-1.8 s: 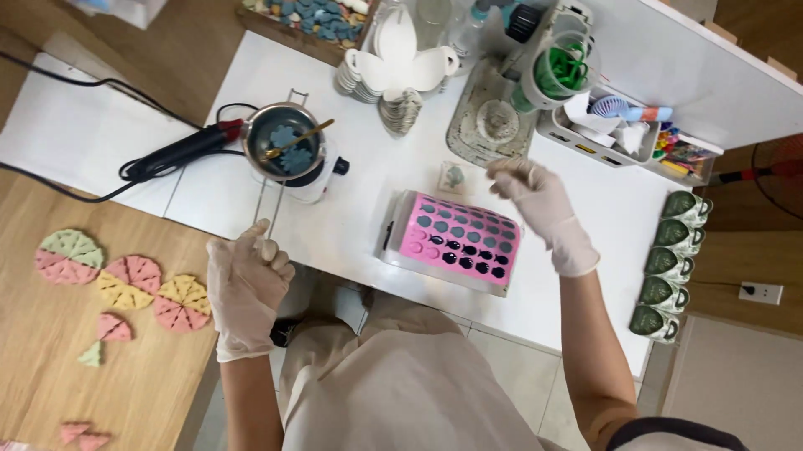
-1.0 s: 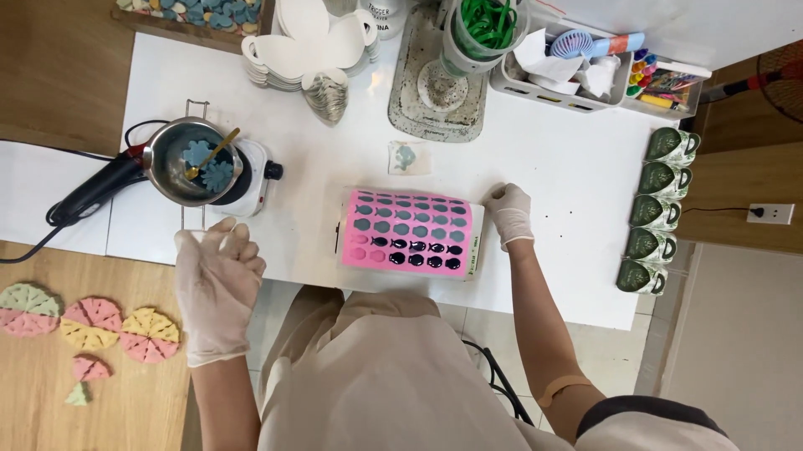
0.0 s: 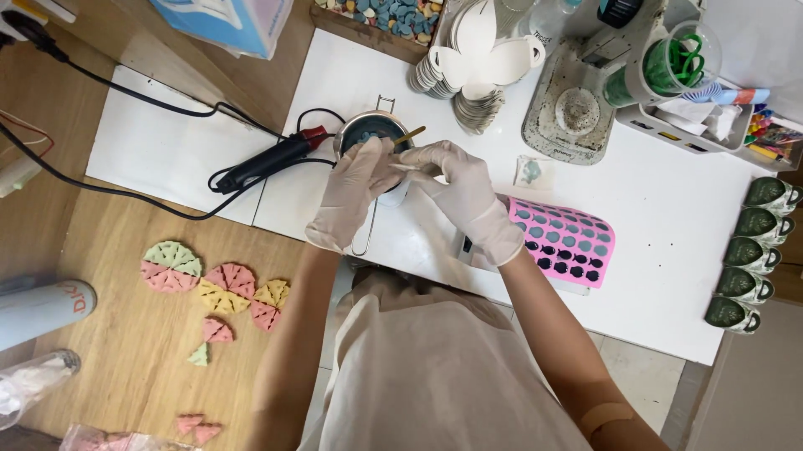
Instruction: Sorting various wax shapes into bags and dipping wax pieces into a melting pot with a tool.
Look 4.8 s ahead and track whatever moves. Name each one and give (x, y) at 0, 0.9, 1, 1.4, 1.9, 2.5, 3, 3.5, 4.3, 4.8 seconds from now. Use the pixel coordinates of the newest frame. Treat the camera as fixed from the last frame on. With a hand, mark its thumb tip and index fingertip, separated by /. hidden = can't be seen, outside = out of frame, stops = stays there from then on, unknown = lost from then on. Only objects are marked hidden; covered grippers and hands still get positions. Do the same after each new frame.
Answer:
small clear plastic mold: (380, 165) (382, 154) (382, 153) (382, 143) (379, 142) (378, 139) (377, 140) (361, 144) (384, 148) (381, 147)
thin wooden stick: (404, 167) hidden hidden hidden hidden hidden hidden (384, 144) (391, 147) hidden
left hand: (370, 142)/(385, 143) (378, 130)/(388, 135) (378, 129)/(388, 136) (376, 125)/(391, 133) (371, 128)/(385, 125) (370, 122)/(388, 121) (369, 128)/(382, 124) (341, 114)/(352, 110) (382, 122)/(398, 120) (372, 119)/(392, 119)
right hand: (411, 177)/(405, 159) (401, 174)/(399, 163) (395, 167)/(396, 156) (396, 163)/(387, 148) (390, 162)/(386, 150) (385, 156)/(388, 148) (386, 162)/(386, 154) (394, 159)/(395, 140) (401, 156)/(400, 143) (394, 161)/(399, 151)

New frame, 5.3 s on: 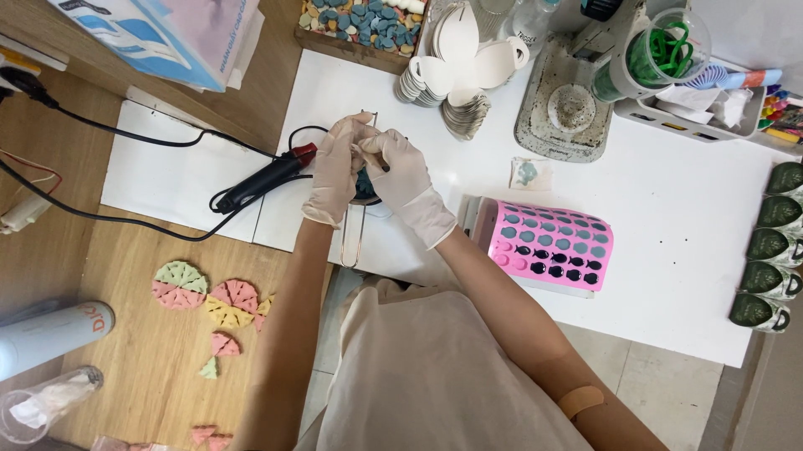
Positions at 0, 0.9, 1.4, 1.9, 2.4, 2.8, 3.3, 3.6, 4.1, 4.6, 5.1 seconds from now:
thin wooden stick: hidden (366, 148) (367, 153) (368, 158) (361, 144) (362, 148) (367, 151) (367, 152) (369, 164) hidden hidden
left hand: (351, 123)/(369, 120) (354, 116)/(373, 112) (337, 126)/(346, 117) (327, 136)/(335, 121) (346, 133)/(365, 128) (349, 139)/(355, 137) (359, 149)/(364, 148) (355, 142)/(350, 141) (341, 130)/(340, 125) (346, 138)/(354, 132) (351, 132)/(363, 133)
right hand: (365, 155)/(368, 150) (371, 155)/(377, 149) (372, 166)/(365, 154) (371, 167)/(368, 152) (368, 152)/(365, 138) (369, 154)/(370, 142) (373, 156)/(374, 147) (373, 158)/(377, 149) (379, 170)/(378, 164) (379, 159)/(376, 150) (376, 164)/(371, 153)

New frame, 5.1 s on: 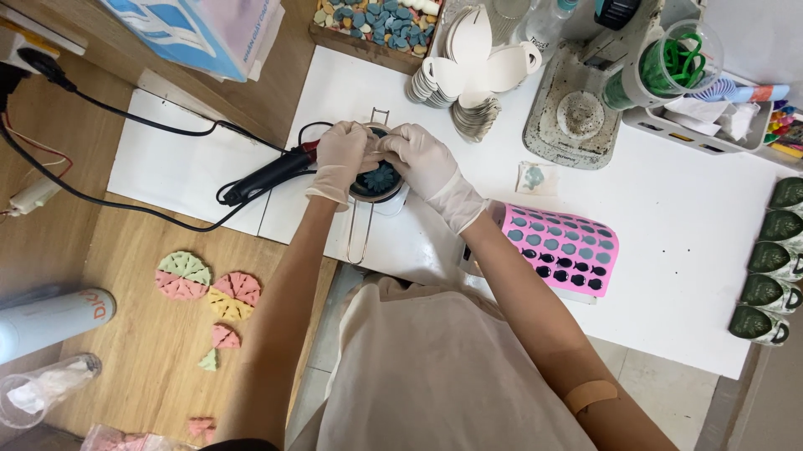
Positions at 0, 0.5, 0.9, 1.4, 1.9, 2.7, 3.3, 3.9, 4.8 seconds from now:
small clear plastic mold: (373, 149) (368, 145) (357, 146) (365, 149) (362, 153) (210, 340) outside outside outside
thin wooden stick: hidden hidden (371, 151) (384, 135) (437, 185) hidden hidden hidden hidden
left hand: (360, 127)/(372, 129) (354, 128)/(360, 122) (346, 137)/(350, 112) (375, 165)/(372, 128) (381, 154)/(369, 139) (240, 340)/(195, 316) outside outside outside
right hand: (387, 159)/(382, 148) (384, 156)/(385, 147) (382, 158)/(385, 147) (393, 144)/(397, 134) (444, 187)/(444, 178) (388, 218)/(398, 206) outside outside outside

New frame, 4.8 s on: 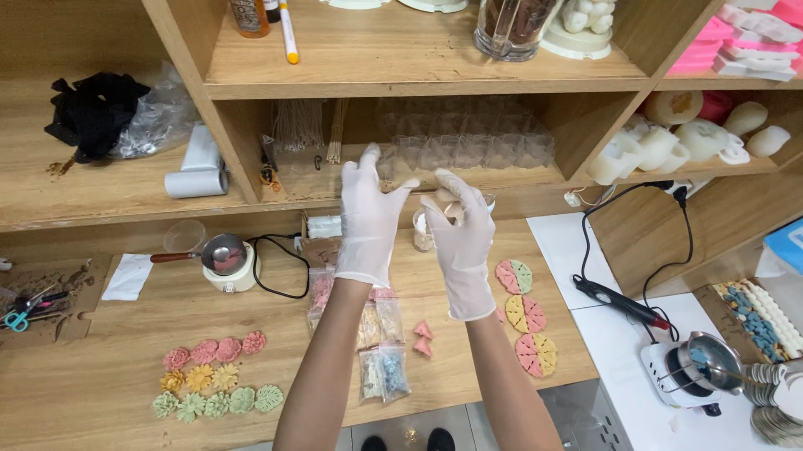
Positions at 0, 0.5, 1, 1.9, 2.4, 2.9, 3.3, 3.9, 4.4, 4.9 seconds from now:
small clear plastic mold: (452, 210) (494, 222) (515, 286) (468, 337) (447, 360) (452, 356) (450, 356) (453, 347) (456, 356) (457, 362)
pink triangular wax piece: (423, 346) (423, 346) (423, 346) (423, 339) (445, 355) (453, 354) (450, 355) (453, 345) (455, 355) (457, 362)
left hand: (416, 182)/(381, 160) (399, 170)/(378, 157) (397, 253)/(380, 234) (427, 403)/(420, 408) (435, 357)/(432, 353) (450, 351)/(441, 343) (444, 356)/(438, 346) (453, 347)/(456, 347) (454, 357)/(452, 355) (453, 366)/(453, 359)
right hand: (423, 203)/(442, 172) (477, 223)/(487, 200) (500, 282)/(501, 270) (422, 348)/(435, 335) (444, 364)/(453, 358) (454, 361)/(456, 346) (456, 358)/(456, 347) (461, 348)/(460, 342) (464, 352)/(463, 351) (467, 359)/(463, 352)

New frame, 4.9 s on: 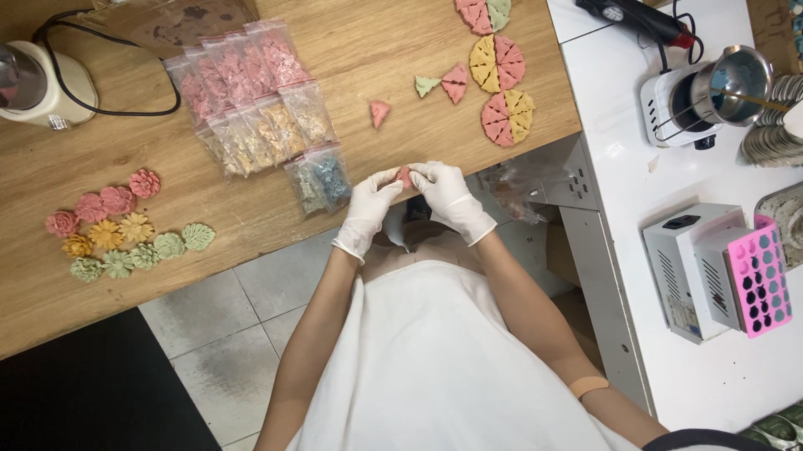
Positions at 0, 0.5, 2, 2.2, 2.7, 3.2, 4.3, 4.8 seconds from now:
small clear plastic mold: (404, 178) (397, 170) (421, 160) (423, 158) (435, 144) (408, 183) (407, 174) (405, 174)
pink triangular wax piece: (404, 177) (399, 169) (426, 162) (428, 158) (443, 150) (406, 191) (401, 189) (398, 185)
left hand: (400, 182)/(401, 171) (386, 158)/(394, 144) (418, 167)/(422, 157) (419, 163)/(419, 157) (407, 138)/(405, 140) (350, 121)/(409, 94) (357, 119)/(425, 79) (372, 113)/(422, 88)
right hand: (414, 176)/(410, 167) (409, 172)/(408, 140) (422, 180)/(422, 164) (423, 177)/(424, 160) (424, 164)/(441, 116) (404, 197)/(435, 162) (392, 194)/(413, 154) (389, 193)/(408, 149)

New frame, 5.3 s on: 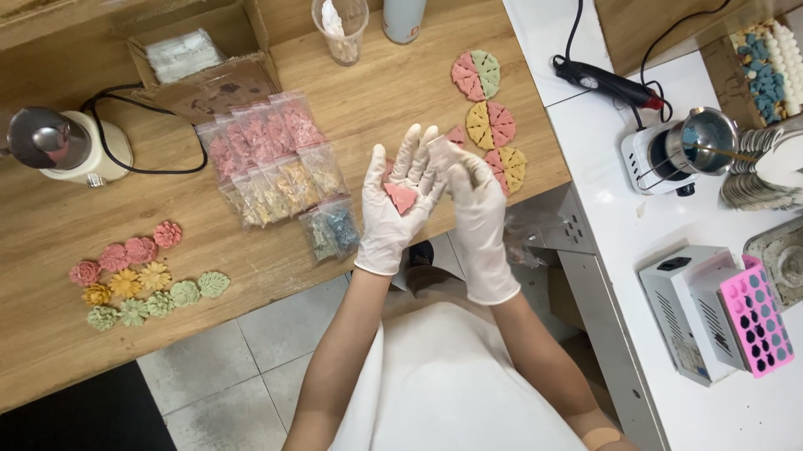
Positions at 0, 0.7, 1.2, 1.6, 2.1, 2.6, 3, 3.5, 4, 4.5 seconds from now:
small clear plastic mold: (440, 154) (424, 196) hidden hidden hidden hidden hidden hidden hidden hidden
pink triangular wax piece: (400, 197) (364, 221) (383, 200) (388, 203) (397, 193) (435, 152) (434, 144) (482, 97) (444, 139) (435, 140)
left hand: (372, 144)/(410, 126) (346, 195)/(363, 205) (347, 192)/(378, 188) (352, 194)/(386, 193) (359, 199)/(387, 197) (339, 219)/(364, 215) (337, 221)/(363, 218) (336, 227)/(360, 223) (340, 232)/(362, 227) (342, 233)/(364, 228)
right hand: (443, 172)/(453, 148) (440, 181)/(430, 193) (440, 183)/(462, 181) (383, 222)/(385, 186) (391, 209)/(396, 179) (427, 165)/(439, 145) (424, 156)/(435, 142) (484, 108)/(481, 87) (440, 151)/(446, 135) (423, 162)/(449, 148)

